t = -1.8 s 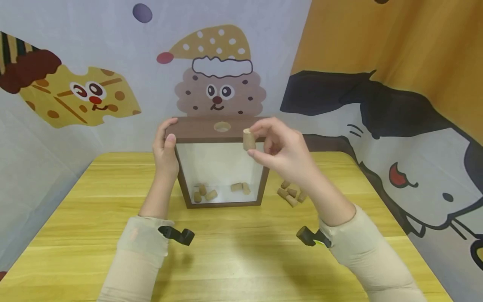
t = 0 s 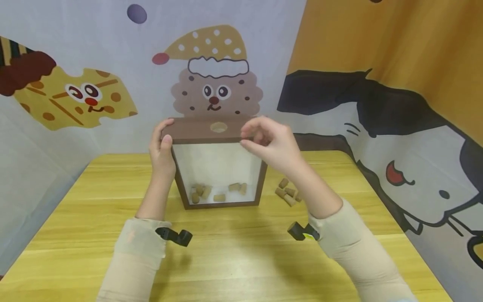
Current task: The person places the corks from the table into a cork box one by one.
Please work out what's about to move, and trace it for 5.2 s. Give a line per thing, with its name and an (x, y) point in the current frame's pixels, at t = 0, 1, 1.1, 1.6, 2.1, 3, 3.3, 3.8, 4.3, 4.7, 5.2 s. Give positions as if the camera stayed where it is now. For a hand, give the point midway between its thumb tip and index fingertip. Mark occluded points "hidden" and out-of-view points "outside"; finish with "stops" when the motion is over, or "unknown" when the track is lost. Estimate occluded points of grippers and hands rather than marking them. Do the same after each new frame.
tan cork: hidden (303, 188) (303, 188) (303, 188) (304, 188) (307, 173) (304, 166) (293, 147) (270, 123) (243, 112) (223, 116)
right hand: (244, 138) (303, 184) (305, 185) (307, 186) (306, 188) (309, 172) (306, 165) (297, 146) (270, 122) (243, 111) (224, 113)

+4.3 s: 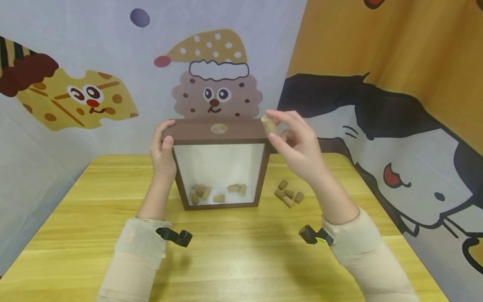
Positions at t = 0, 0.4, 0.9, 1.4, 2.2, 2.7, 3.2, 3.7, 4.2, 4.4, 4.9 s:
tan cork: (269, 126) (244, 114) (224, 118) (220, 151) hidden hidden hidden hidden hidden hidden hidden
right hand: (270, 125) (243, 113) (224, 116) (222, 120) (268, 154) (299, 185) (305, 193) (302, 195) (301, 199) (300, 199) (298, 187)

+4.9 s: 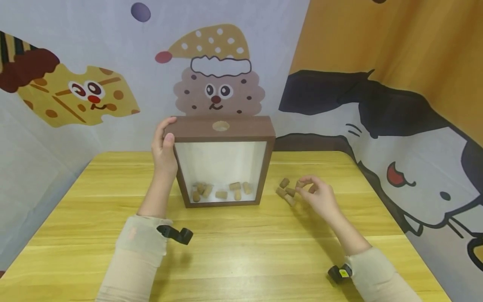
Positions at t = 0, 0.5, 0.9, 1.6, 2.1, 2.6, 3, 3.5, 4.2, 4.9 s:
tan cork: (299, 187) (289, 176) (278, 161) (239, 120) (223, 117) (227, 185) (227, 185) hidden hidden hidden
right hand: (300, 186) (290, 175) (279, 162) (238, 120) (221, 117) (222, 120) (238, 127) (268, 164) (290, 194) (289, 197)

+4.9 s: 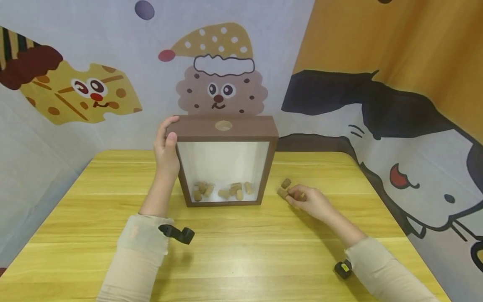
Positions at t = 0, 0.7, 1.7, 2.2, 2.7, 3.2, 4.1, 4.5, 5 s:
tan cork: (292, 199) (291, 197) (269, 160) (239, 120) (224, 119) (243, 178) hidden hidden hidden
right hand: (290, 198) (290, 196) (269, 159) (239, 120) (224, 115) (229, 120) (280, 166) (291, 181) (293, 191)

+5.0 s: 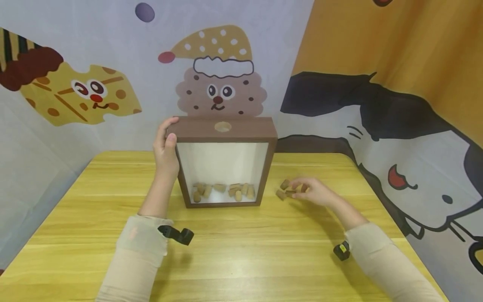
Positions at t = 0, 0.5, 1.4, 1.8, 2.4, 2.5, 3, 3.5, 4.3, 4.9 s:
tan cork: (291, 194) (291, 192) (295, 184) (293, 179) (285, 164) (282, 158) (257, 131) (234, 118) (222, 173) hidden
right hand: (292, 192) (292, 193) (296, 185) (294, 179) (287, 164) (283, 159) (259, 131) (235, 117) (228, 120) (259, 145)

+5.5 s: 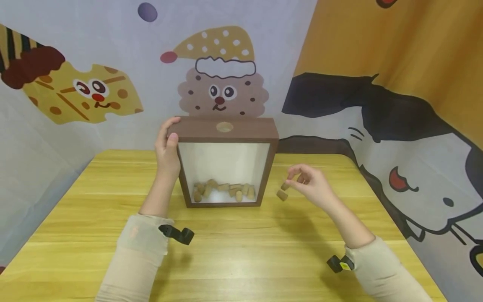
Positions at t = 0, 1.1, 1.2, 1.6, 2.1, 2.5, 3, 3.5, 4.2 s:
tan cork: (282, 195) (281, 194) (281, 193) (282, 193) (287, 179) (289, 172) (269, 148) (239, 119) (225, 145)
right hand: (288, 179) (283, 194) (282, 194) (282, 191) (287, 179) (291, 173) (271, 148) (241, 119) (229, 120)

